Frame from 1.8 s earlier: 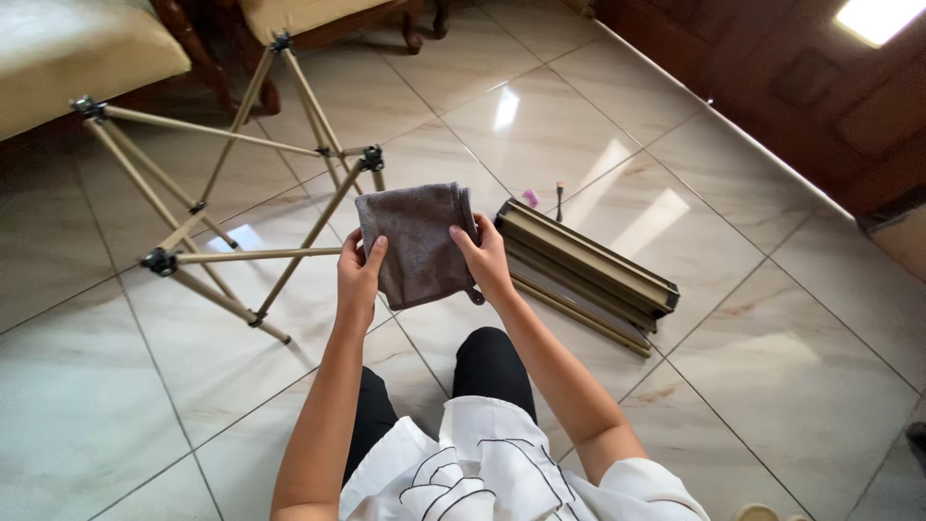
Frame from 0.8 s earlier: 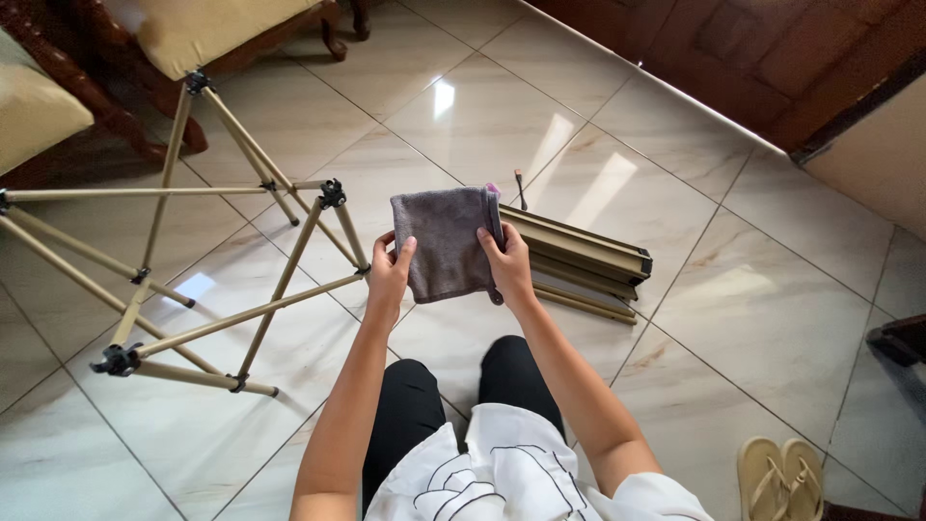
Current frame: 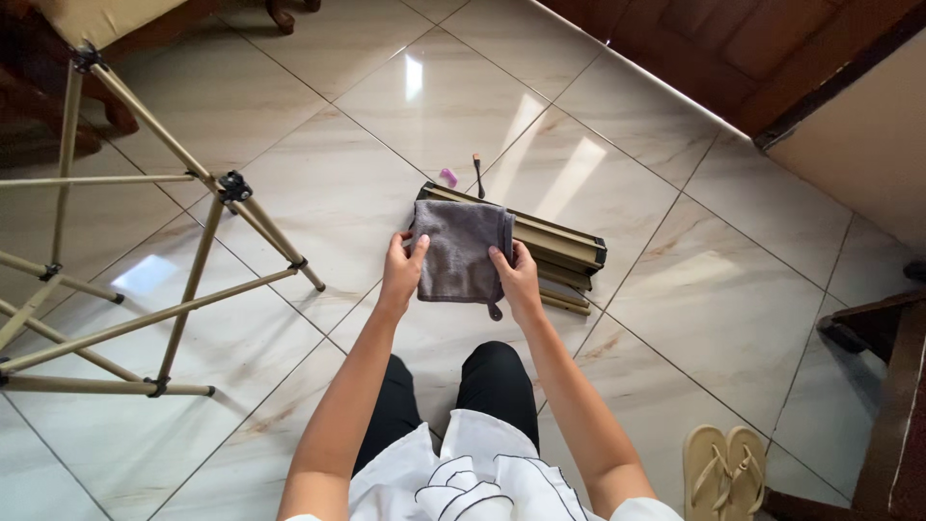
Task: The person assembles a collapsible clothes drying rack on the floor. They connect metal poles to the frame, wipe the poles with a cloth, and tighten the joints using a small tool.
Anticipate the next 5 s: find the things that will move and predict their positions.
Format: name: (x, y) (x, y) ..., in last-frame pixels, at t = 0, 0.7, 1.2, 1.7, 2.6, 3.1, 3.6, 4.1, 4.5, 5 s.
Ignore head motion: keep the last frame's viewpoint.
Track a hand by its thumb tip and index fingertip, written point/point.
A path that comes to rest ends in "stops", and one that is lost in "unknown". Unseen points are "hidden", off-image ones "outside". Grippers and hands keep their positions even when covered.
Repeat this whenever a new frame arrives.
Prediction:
gray cloth: (462, 252) (488, 201) (486, 183) (492, 190) (482, 190) stops
tan metal pole with holes: (547, 301) (547, 301) (547, 301) (547, 301) (512, 206) (511, 215) (513, 211) (525, 168) (524, 164) (450, 194)
left hand: (426, 237)/(420, 233) (460, 205)/(455, 188) (465, 183)/(461, 165) (474, 187)/(469, 179) (468, 250)/(468, 244) (467, 257)/(469, 250) (464, 253)/(468, 247) (463, 227)/(470, 216) (463, 228)/(465, 210) (408, 212)/(408, 196)
right hand: (492, 247)/(494, 243) (513, 203)/(521, 193) (507, 182)/(514, 174) (513, 187)/(520, 183) (521, 253)/(524, 252) (520, 268)/(523, 261) (520, 265)/(522, 258) (528, 235)/(529, 229) (521, 222)/(522, 216) (479, 201)/(478, 198)

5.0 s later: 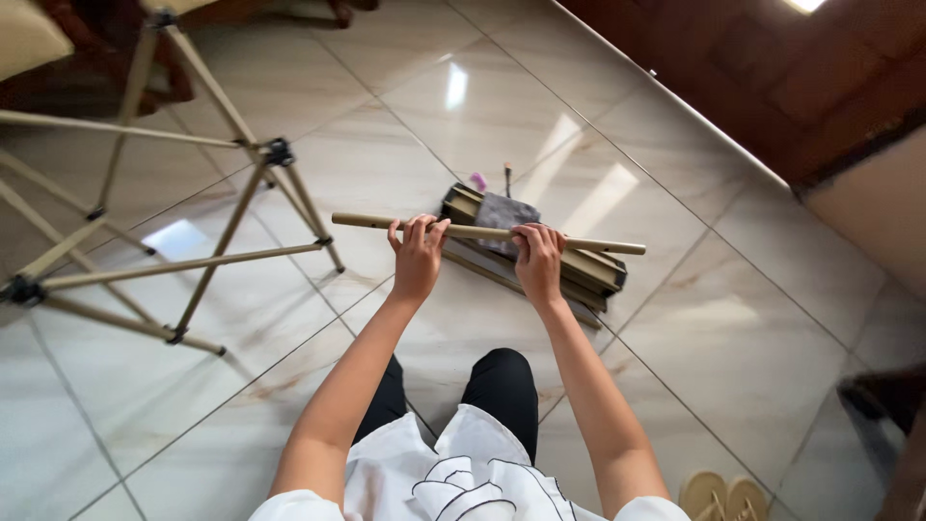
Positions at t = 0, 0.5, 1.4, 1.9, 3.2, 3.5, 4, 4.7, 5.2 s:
tan metal pole with holes: (488, 233) (385, 206) (232, 204) (218, 202) (189, 200) (189, 208) (192, 209) (234, 191) (224, 152)
tan collapsible cross-leg frame: (152, 210) (152, 210) (152, 210) (152, 210) (152, 210) (152, 190) (165, 188) (150, 193) (113, 216)
left hand: (443, 237)/(446, 221) (343, 217)/(341, 199) (196, 234)/(182, 211) (180, 236)/(164, 217) (46, 297)/outside (109, 284)/(51, 281) (119, 292)/(110, 278) (113, 295)/(103, 285) (169, 304)/(157, 295)
right hand: (517, 234)/(517, 231) (430, 192)/(428, 191) (277, 176)/(271, 177) (252, 202)/(244, 176) (216, 199)/(213, 182) (216, 208)/(211, 192) (220, 208)/(219, 192) (249, 194)/(256, 180) (252, 153)/(260, 145)

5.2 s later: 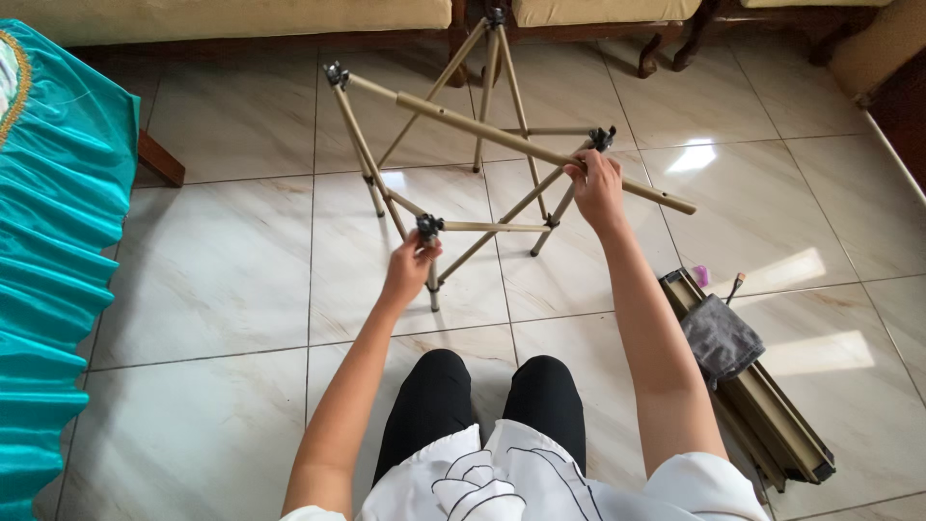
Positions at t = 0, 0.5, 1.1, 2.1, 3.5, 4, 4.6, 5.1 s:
tan metal pole with holes: (547, 153) (549, 154) (541, 152) (539, 173) (541, 180) (537, 184) (520, 177) (522, 180)
tan collapsible cross-leg frame: (456, 166) (472, 179) (494, 162) (514, 159) (514, 159) (514, 159) (514, 159) (523, 159)
left hand: (440, 247)/(436, 237) (485, 273)/(489, 260) (567, 244)/(562, 240) (380, 124)/(377, 127) (392, 134)/(396, 127) (389, 135)/(394, 129) (494, 153)/(495, 145) (581, 212)/(585, 190)
right hand: (566, 163)/(575, 160) (560, 162)/(570, 158) (551, 160)/(564, 158) (536, 176)/(548, 173) (536, 181)/(543, 177) (532, 192)/(545, 171) (599, 207)/(606, 225) (582, 220)/(598, 219)

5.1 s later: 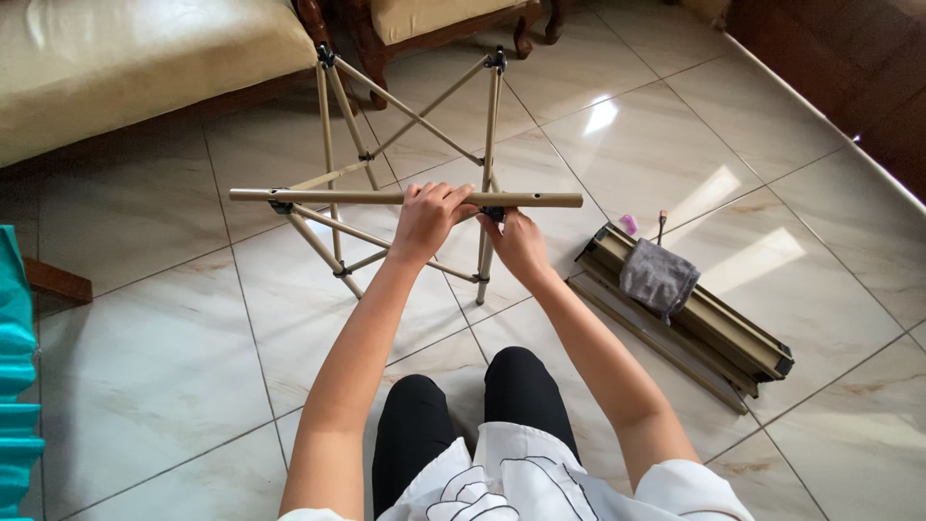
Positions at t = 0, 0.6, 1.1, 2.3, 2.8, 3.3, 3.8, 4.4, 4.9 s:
tan metal pole with holes: (407, 197) (403, 236) (404, 236) (388, 228) (391, 224) (391, 220) (341, 213) (358, 214) (398, 217)
tan collapsible cross-leg frame: (405, 174) (365, 206) (368, 203) (360, 187) (358, 197) (361, 205) (337, 185) (342, 186) (358, 195)
left hand: (474, 210)/(471, 188) (478, 205)/(466, 191) (476, 208)/(454, 207) (456, 194)/(433, 197) (445, 249)/(443, 230) (385, 285)/(385, 255) (340, 273)/(340, 248) (352, 268)/(339, 271) (376, 274)/(373, 271)
right hand: (481, 217)/(498, 210) (473, 204)/(492, 181) (479, 185)/(490, 174) (473, 169)/(484, 159) (469, 167)/(483, 156) (466, 167)/(480, 156) (433, 193)/(444, 171) (445, 201)/(461, 164) (483, 183)/(477, 176)

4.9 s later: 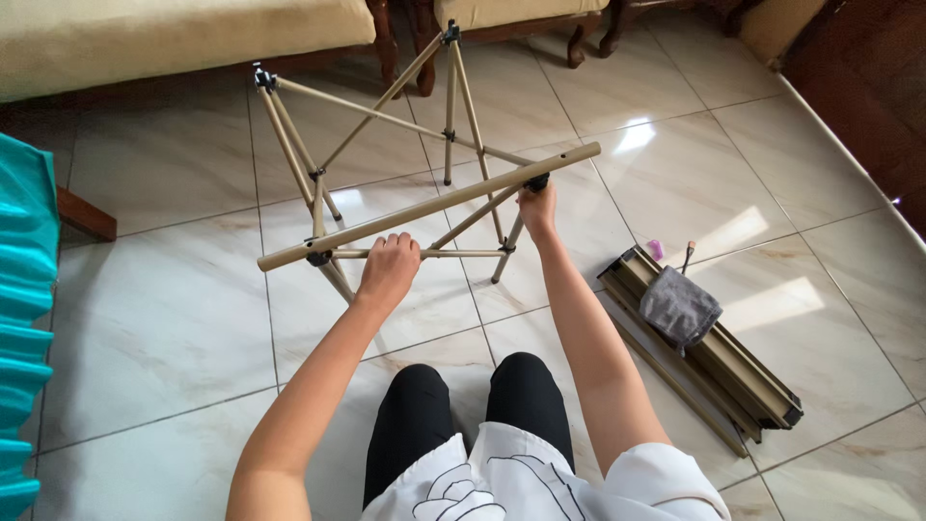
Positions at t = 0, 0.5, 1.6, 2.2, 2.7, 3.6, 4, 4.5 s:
tan metal pole with holes: (434, 205) (437, 197) (442, 220) (444, 223) (444, 223) (435, 228) (405, 213) (375, 214)
tan collapsible cross-leg frame: (402, 177) (406, 169) (401, 183) (411, 183) (408, 176) (402, 174) (389, 163) (382, 161)
left hand: (409, 258)/(407, 254) (411, 254)/(399, 250) (477, 249)/(471, 239) (502, 201)/(484, 196) (498, 206)/(480, 201) (486, 208)/(468, 205) (460, 203)/(437, 202) (430, 210)/(406, 203)
right hand: (525, 186)/(520, 179) (530, 181)/(523, 177) (560, 178)/(548, 160) (584, 143)/(540, 162) (585, 142)/(543, 161) (557, 140)/(535, 160) (571, 147)/(519, 163) (579, 165)/(505, 176)

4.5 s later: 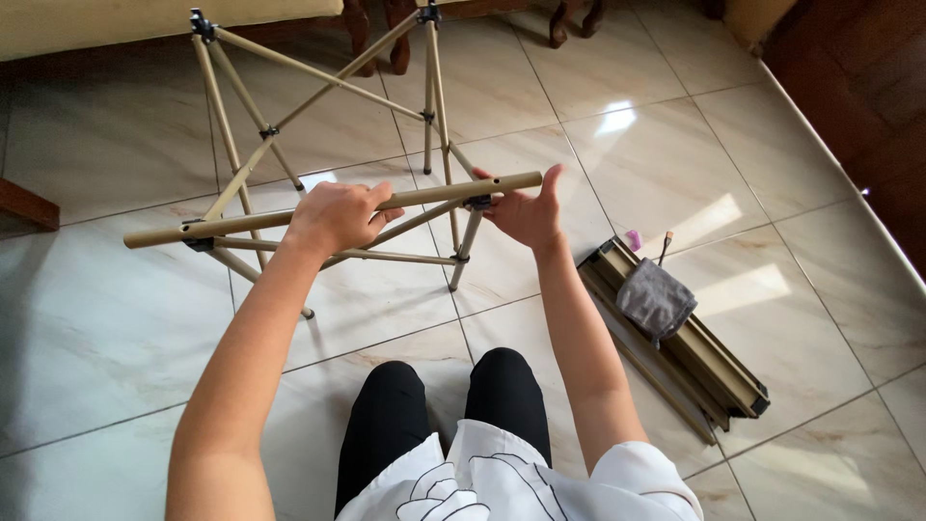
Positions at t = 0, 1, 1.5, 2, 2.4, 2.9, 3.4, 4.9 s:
tan metal pole with holes: (340, 210) (323, 230) (308, 223) (306, 225) (305, 221) (313, 218) (313, 217) (334, 206)
tan collapsible cross-leg frame: (347, 152) (348, 171) (338, 169) (336, 172) (337, 168) (338, 168) (336, 169) (354, 176)
left hand: (399, 209)/(373, 200) (385, 235)/(357, 231) (448, 239)/(443, 204) (490, 244)/(468, 224) (491, 246)/(467, 228) (496, 233)/(477, 214) (473, 224)/(450, 231) (466, 191)/(464, 214)
right hand: (562, 164)/(483, 172) (543, 185)/(464, 213) (502, 195)/(463, 216) (499, 204)/(463, 220) (503, 204)/(476, 216) (505, 179)/(475, 199) (502, 165)/(472, 194) (480, 166)/(480, 206)

